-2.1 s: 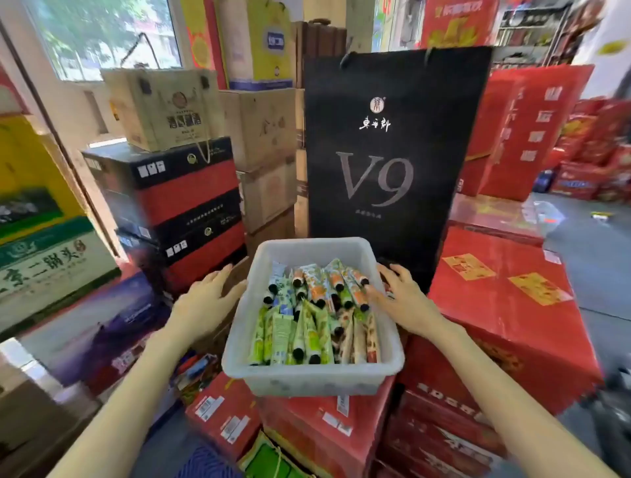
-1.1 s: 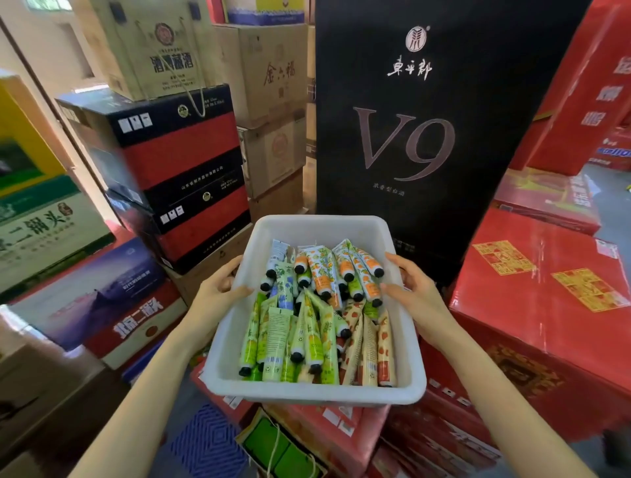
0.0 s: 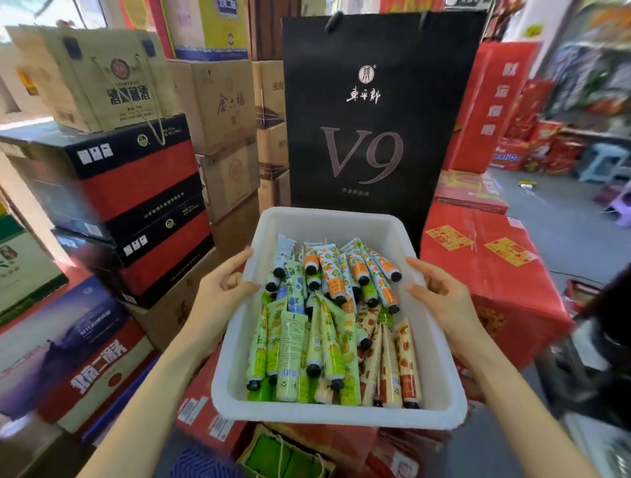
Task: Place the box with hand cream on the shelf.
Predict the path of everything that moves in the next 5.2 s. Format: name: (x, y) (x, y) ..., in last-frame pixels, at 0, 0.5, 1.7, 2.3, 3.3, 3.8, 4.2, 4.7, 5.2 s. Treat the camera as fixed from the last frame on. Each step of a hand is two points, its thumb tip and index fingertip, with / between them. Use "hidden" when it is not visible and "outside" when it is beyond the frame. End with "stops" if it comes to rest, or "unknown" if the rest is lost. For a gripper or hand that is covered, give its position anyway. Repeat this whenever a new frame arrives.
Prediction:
white plastic box of hand cream: (333, 315) (389, 468) hidden hidden hidden hidden hidden hidden hidden
left hand: (257, 282)/(256, 248) (319, 359)/(334, 322) unknown
right hand: (407, 283)/(405, 256) outside/(540, 463) unknown

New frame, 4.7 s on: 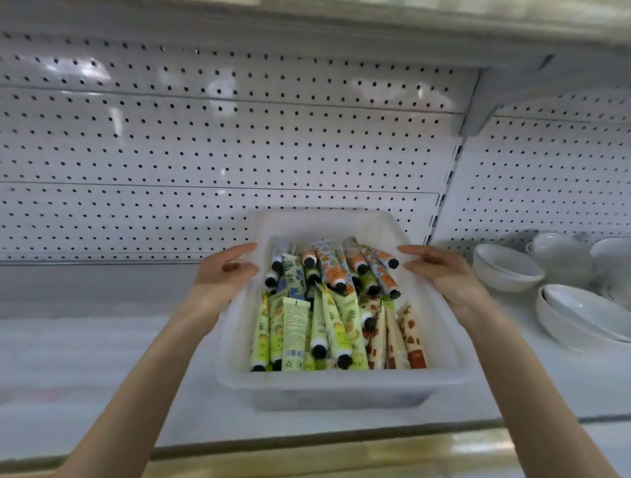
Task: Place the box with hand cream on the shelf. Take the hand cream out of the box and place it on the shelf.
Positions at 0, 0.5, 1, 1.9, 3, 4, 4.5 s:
white plastic box of hand cream: (337, 307) (341, 311) (350, 308) stops
orange-patterned hand cream tube: (330, 266) (330, 266) (330, 266) (332, 267) (312, 240) (273, 231) (251, 221)
orange-patterned hand cream tube: hidden hidden hidden hidden (350, 270) (335, 273) (320, 221)
left hand: (254, 265)/(256, 241) (266, 266)/(270, 247) (250, 255)/(250, 245) (281, 254)/(286, 244) (325, 240)/(323, 240) (282, 238)/(279, 229) (250, 220)/(252, 215)
right hand: (402, 267)/(397, 251) (405, 271)/(396, 260) (396, 247)/(389, 235) (324, 266)/(330, 250) (322, 218)/(327, 224) (330, 275)/(330, 264) (319, 215)/(315, 204)

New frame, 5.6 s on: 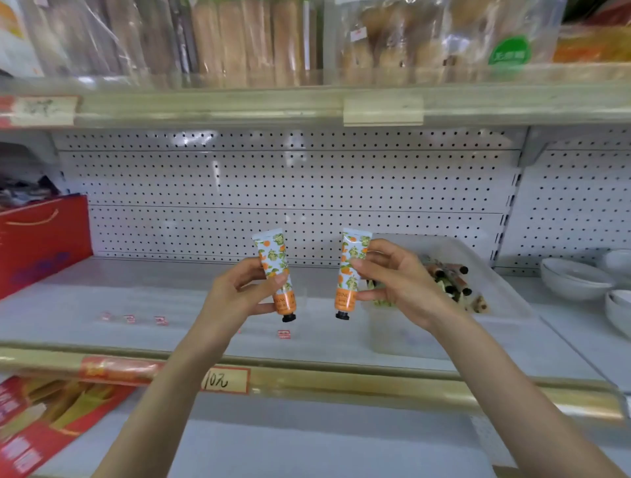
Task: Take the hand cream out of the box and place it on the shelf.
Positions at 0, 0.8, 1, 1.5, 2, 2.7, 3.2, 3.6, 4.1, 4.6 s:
orange-patterned hand cream tube: (276, 274) (128, 276) (155, 271) (124, 256) (118, 243) (163, 255) (171, 270) (170, 271) (164, 269) (164, 270)
orange-patterned hand cream tube: (350, 273) (237, 271) (265, 260) (249, 247) (213, 243) (186, 256) (185, 271) (186, 272) (180, 270) (180, 271)
left hand: (282, 276)/(284, 265) (129, 276)/(136, 268) (154, 270)/(160, 264) (124, 254)/(128, 249) (119, 243)/(119, 240) (160, 255)/(165, 249) (168, 270)/(175, 264) (168, 271)/(174, 264) (159, 270)/(163, 261) (123, 245)/(129, 225)
right hand: (351, 262)/(349, 252) (233, 264)/(235, 255) (264, 252)/(264, 247) (250, 241)/(251, 239) (213, 237)/(210, 236) (183, 251)/(184, 245) (179, 268)/(181, 260) (180, 272)/(183, 262) (177, 267)/(180, 261) (178, 248)/(203, 230)

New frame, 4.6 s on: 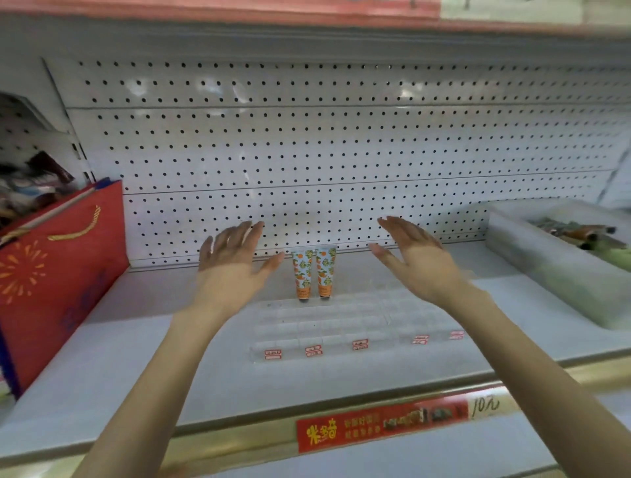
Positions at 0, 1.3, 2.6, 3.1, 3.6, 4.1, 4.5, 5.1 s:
orange-patterned hand cream tube: hidden hidden hidden (580, 229) (567, 227) (594, 187) (623, 175) (609, 196)
left hand: (283, 249)/(259, 220) (585, 333)/(496, 276) (613, 221)/(572, 200) (601, 215)/(562, 199) (582, 213)/(553, 201) (602, 188)/(590, 186) (627, 174)/(630, 166) (607, 196)/(603, 191)
right hand: (373, 244)/(379, 216) outside outside (578, 223)/(565, 212) (571, 231)/(561, 228) (598, 199)/(584, 194) (615, 193)/(606, 182) (616, 237)/(604, 235)

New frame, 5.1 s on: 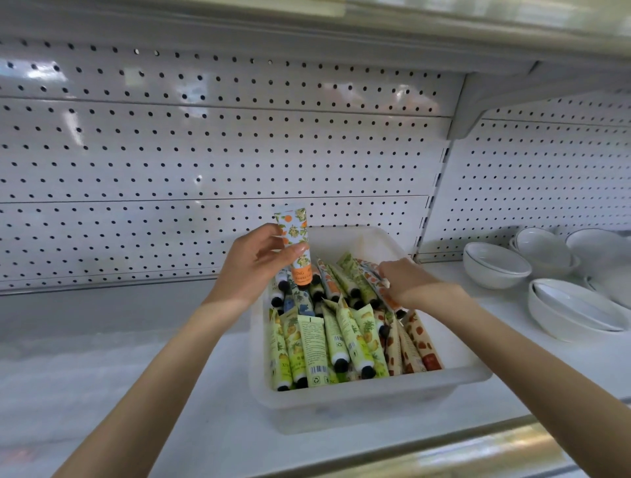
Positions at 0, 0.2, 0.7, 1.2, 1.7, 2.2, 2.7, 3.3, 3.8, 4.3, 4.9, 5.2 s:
orange-patterned hand cream tube: (296, 246) (286, 251) (270, 244) (203, 247) (55, 409) outside outside outside outside outside outside outside
orange-patterned hand cream tube: (385, 291) (375, 290) (354, 258) (295, 248) (229, 377) (43, 436) outside outside outside outside outside outside
left hand: (303, 245)/(302, 237) (293, 247)/(292, 239) (275, 238)/(276, 229) (205, 241)/(210, 234) (48, 408)/(61, 387) outside outside outside outside outside outside outside
right hand: (387, 287)/(382, 281) (391, 289)/(377, 280) (351, 274)/(355, 263) (292, 251)/(294, 242) (230, 365)/(230, 341) (67, 416)/(80, 385) outside outside outside outside outside outside

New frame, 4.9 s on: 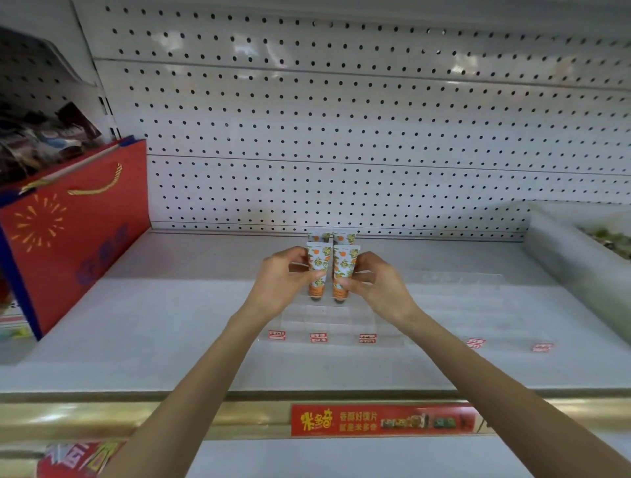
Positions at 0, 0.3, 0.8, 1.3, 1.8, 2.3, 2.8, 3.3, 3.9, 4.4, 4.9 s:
orange-patterned hand cream tube: hidden hidden hidden hidden hidden hidden (608, 242) (608, 242) (601, 242) outside (630, 199)
left hand: (324, 272)/(319, 260) (306, 255)/(301, 242) (365, 226)/(345, 178) (505, 246)/(471, 200) outside/(576, 238) (626, 253)/(581, 217) outside/(608, 207) outside/(594, 212) (615, 221)/(583, 212) outside (624, 205)/(627, 202)
right hand: (336, 277)/(345, 265) (354, 259)/(359, 250) (466, 249)/(486, 205) (610, 276)/(627, 237) outside outside outside (592, 236)/(608, 248) (596, 245)/(582, 245) outside/(616, 208) (609, 249)/(604, 249)

